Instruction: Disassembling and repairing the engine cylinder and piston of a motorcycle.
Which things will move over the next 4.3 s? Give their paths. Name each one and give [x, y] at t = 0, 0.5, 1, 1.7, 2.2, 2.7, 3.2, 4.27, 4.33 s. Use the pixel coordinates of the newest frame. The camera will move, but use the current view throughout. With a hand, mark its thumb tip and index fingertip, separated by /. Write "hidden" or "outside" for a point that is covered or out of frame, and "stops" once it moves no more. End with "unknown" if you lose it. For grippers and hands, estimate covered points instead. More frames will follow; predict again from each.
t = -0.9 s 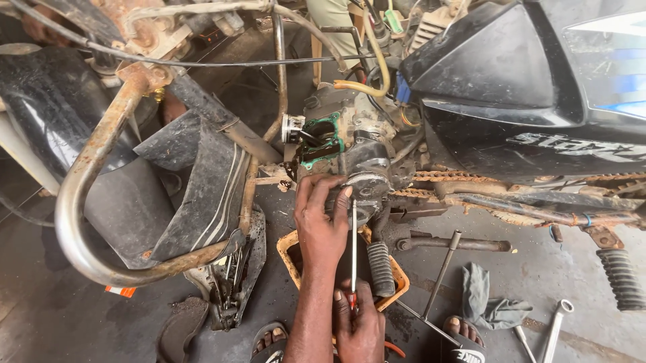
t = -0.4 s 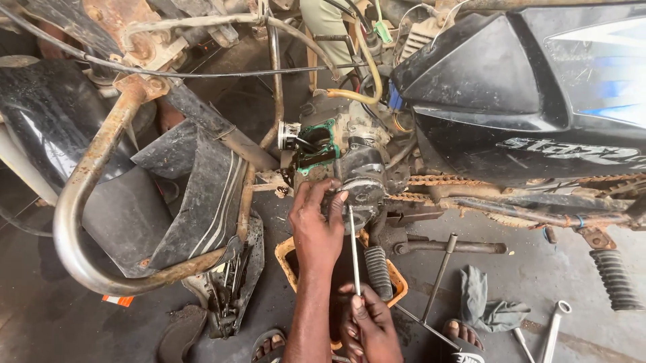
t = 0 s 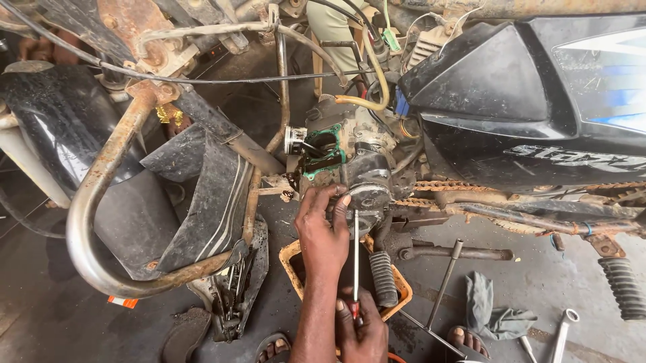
red-handled screwdriver: [356, 283] [351, 285] [391, 293] [488, 238] [481, 223] [476, 217] [467, 245] [482, 234] [476, 238]
left hand: [345, 201]/[343, 190] [339, 206]/[341, 193] [337, 203]/[338, 190] [341, 202]/[339, 193] [341, 200]/[339, 193] [340, 199]/[338, 191] [340, 198]/[334, 194] [333, 199]/[328, 196] [333, 200]/[326, 197]
right hand: [340, 301]/[343, 293] [339, 306]/[338, 288] [383, 328]/[387, 311] [539, 273]/[515, 232] [527, 249]/[508, 221] [517, 236]/[500, 215] [512, 269]/[494, 247] [520, 253]/[506, 231] [516, 256]/[504, 235]

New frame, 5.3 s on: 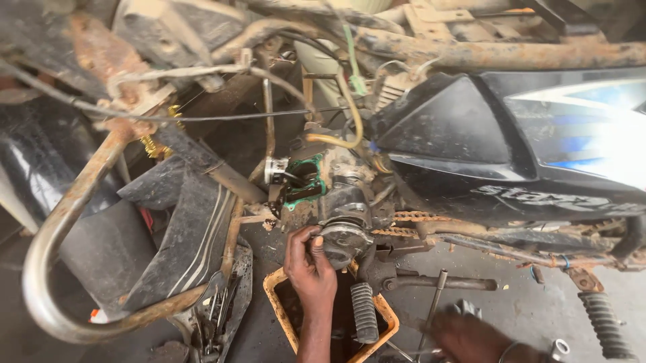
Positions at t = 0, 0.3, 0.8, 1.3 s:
red-handled screwdriver: [439, 320] [433, 337] stops
right hand: [447, 348]/[438, 328] [385, 273]/[376, 225] [374, 267]/[363, 227] [373, 273]/[365, 222]

